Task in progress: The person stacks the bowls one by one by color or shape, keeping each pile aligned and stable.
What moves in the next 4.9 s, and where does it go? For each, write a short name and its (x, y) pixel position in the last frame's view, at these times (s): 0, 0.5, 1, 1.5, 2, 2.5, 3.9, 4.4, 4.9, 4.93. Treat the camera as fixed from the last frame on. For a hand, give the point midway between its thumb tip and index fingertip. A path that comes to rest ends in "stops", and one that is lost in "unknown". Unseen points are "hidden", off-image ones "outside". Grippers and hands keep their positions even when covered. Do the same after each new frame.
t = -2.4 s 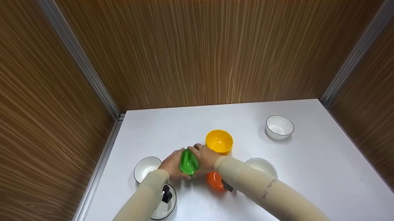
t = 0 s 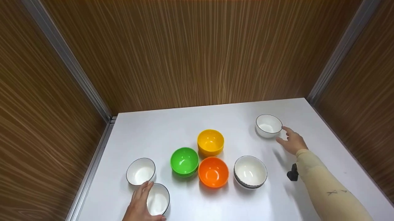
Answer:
white bowl with thin dark rim: hidden (166, 198) (182, 196) stops
white bowl with thin dark rim: (269, 126) (269, 126) (269, 126) (269, 126) (266, 133) (266, 135) (265, 134) (265, 129) (248, 121) (248, 121)

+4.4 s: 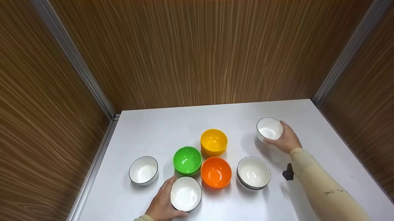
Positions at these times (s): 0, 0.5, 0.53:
white bowl with thin dark rim: (270, 130) (252, 121) (252, 121)
right hand: (275, 129) (259, 121) unknown

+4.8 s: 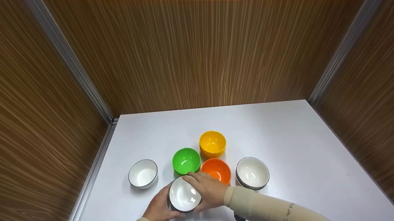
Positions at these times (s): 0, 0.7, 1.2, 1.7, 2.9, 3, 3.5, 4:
left hand: (183, 195) (183, 195) (178, 190) (161, 170) (151, 170) stops

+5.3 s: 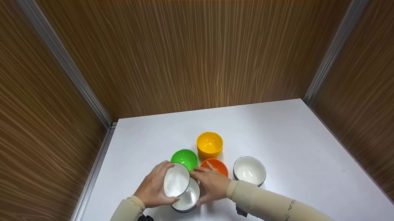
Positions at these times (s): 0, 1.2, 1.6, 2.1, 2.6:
white bowl with thin dark rim: (174, 180) (184, 191) stops
left hand: (180, 180) (190, 191) (190, 192) (190, 192) (188, 185)

